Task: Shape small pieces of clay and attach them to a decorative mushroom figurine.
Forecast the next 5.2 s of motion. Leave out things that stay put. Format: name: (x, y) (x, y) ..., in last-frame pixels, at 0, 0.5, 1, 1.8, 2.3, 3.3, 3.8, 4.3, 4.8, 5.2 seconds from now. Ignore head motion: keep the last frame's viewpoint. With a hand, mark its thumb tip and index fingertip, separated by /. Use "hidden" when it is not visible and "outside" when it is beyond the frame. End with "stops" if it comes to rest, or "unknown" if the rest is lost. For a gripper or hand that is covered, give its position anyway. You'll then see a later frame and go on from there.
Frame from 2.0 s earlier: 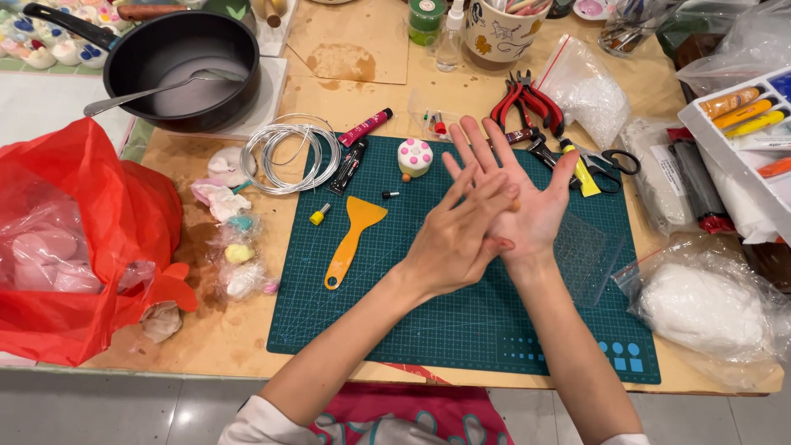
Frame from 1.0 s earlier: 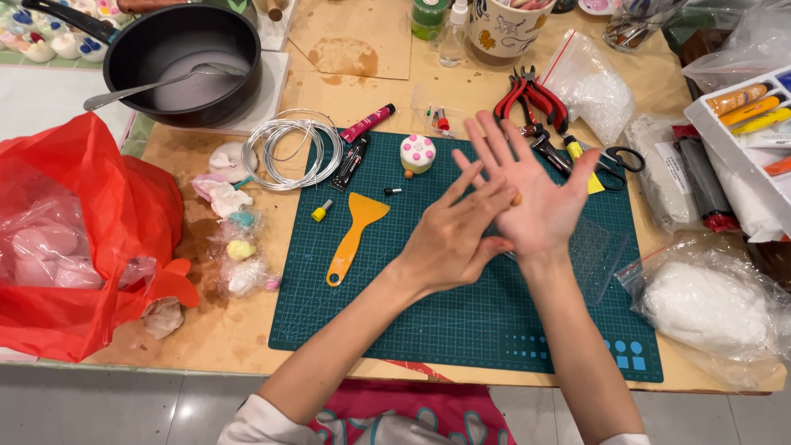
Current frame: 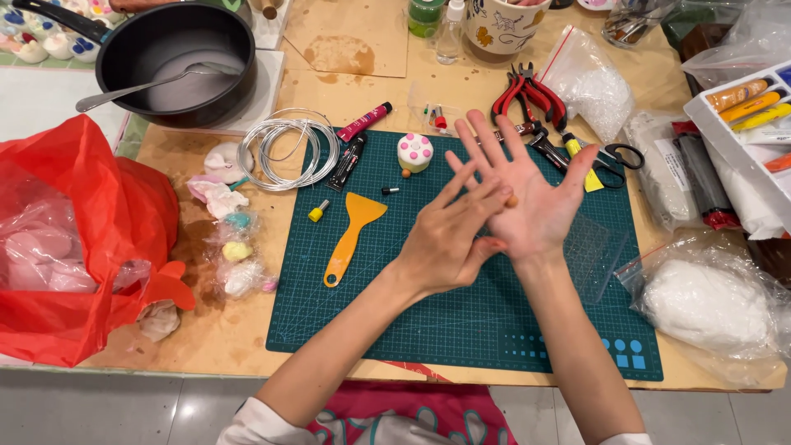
small orange-brown clay piece: (512, 200) (512, 204) (513, 205) (515, 206) (509, 209) (447, 184) (453, 181) (442, 177) (434, 177) (429, 176)
left hand: (508, 245)/(504, 191) (508, 241)/(506, 197) (529, 269)/(529, 218) (513, 244)/(509, 195) (502, 220)/(501, 200) (438, 193)/(442, 174) (449, 192)/(447, 177) (433, 186)/(433, 172) (417, 195)/(414, 184) (420, 193)/(415, 180)
right hand: (605, 150)/(496, 112) (614, 149)/(500, 107) (616, 148)/(500, 106) (598, 151)/(495, 110) (581, 156)/(489, 119) (462, 181)/(442, 186) (470, 173)/(446, 183) (465, 174)/(435, 181) (438, 188)/(435, 178) (427, 187)/(430, 182)

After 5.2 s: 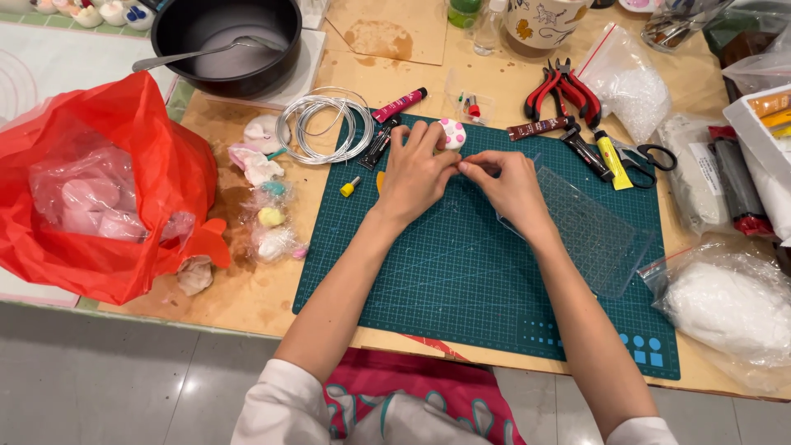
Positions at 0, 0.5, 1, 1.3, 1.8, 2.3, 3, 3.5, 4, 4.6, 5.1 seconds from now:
left hand: (458, 171)/(455, 158) (450, 162)/(455, 150) (415, 131)/(419, 120) (416, 130)/(420, 122) (435, 155)/(431, 151) (446, 158)/(434, 156) (454, 159)/(436, 150) (438, 156)/(428, 152) (439, 158)/(433, 153) (450, 159)/(434, 149) (442, 158)/(433, 153)
right hand: (464, 166)/(466, 162) (468, 158)/(468, 155) (463, 155)/(468, 152) (463, 157)/(468, 153) (463, 156)/(470, 153) (462, 157)/(470, 154) (470, 159)/(472, 155) (458, 159)/(465, 155) (464, 160)/(470, 155) (483, 157)/(485, 150) (514, 156)/(512, 138)

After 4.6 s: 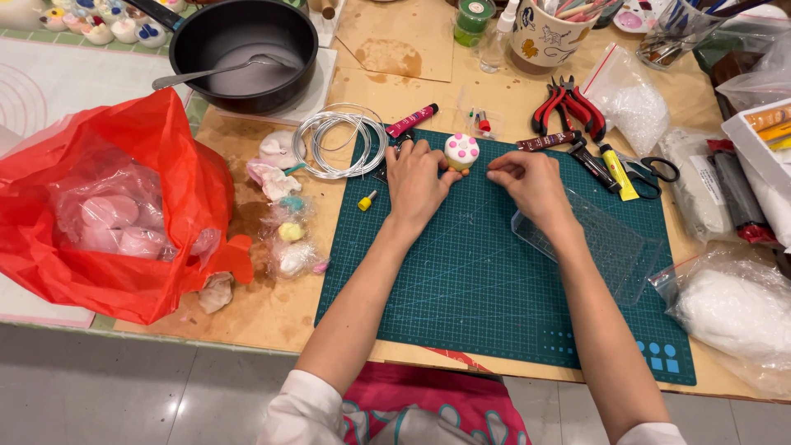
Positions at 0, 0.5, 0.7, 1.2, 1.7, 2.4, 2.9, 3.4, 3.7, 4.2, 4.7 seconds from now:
small orange-brown clay piece: (466, 172) (466, 172) (466, 172) (466, 172) (459, 178) hidden hidden (498, 176) (465, 181) (408, 189) (454, 172)
left hand: (460, 177)/(444, 167) (452, 175)/(443, 171) (453, 176)/(444, 172) (450, 178)/(440, 173) (449, 179)/(441, 176) (442, 185)/(434, 183) (407, 121)/(406, 157) (475, 166)/(465, 145) (482, 167)/(478, 162) (396, 138)/(399, 136) (442, 154)/(445, 150)
right hand: (491, 174)/(493, 167) (521, 174)/(519, 156) (520, 175)/(519, 162) (499, 180)/(502, 174) (462, 179)/(480, 184) (459, 179)/(476, 183) (510, 160)/(502, 153) (510, 161)/(495, 151) (498, 155)/(474, 146) (436, 191)/(431, 177) (463, 173)/(452, 167)

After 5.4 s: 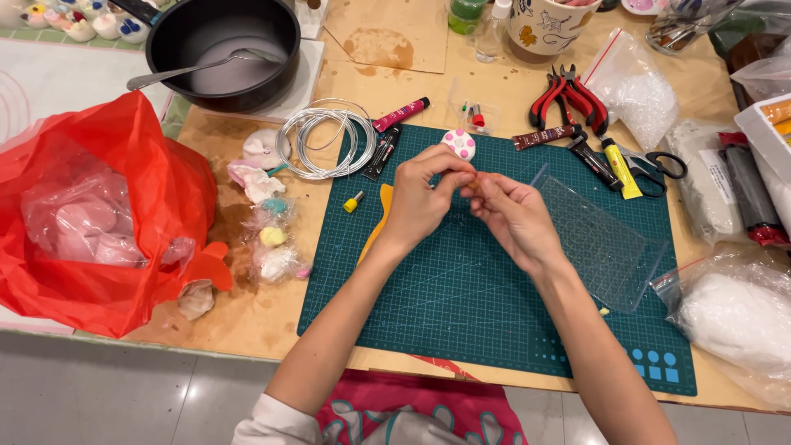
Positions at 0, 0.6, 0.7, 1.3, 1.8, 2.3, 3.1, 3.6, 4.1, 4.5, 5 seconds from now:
small orange-brown clay piece: (473, 182) (493, 168) (493, 170) (494, 181) (495, 189) (499, 182) (552, 162) (540, 151) hidden hidden hidden
white mushroom figurine with pink dots: (459, 146) (459, 146) (459, 146) (459, 146) (459, 146) (459, 146) (463, 156) (468, 153) (475, 154) stops
left hand: (471, 175)/(473, 170) (428, 146)/(435, 139) (422, 146)/(420, 135) (422, 133)/(432, 136) (432, 166)/(429, 166) (485, 185)/(487, 180) (469, 179)/(471, 107) (489, 151)/(465, 117) (525, 197)/(524, 184) (531, 246)/(571, 219) (570, 258)/(605, 210)
right hand: (486, 182)/(471, 180) (500, 174)/(491, 168) (491, 183)/(494, 178) (495, 195)/(495, 189) (493, 198)/(491, 188) (508, 179)/(490, 177) (571, 162)/(549, 163) (556, 161)/(541, 151) (566, 160)/(531, 137) (654, 168)/(565, 132) (653, 179)/(555, 138)

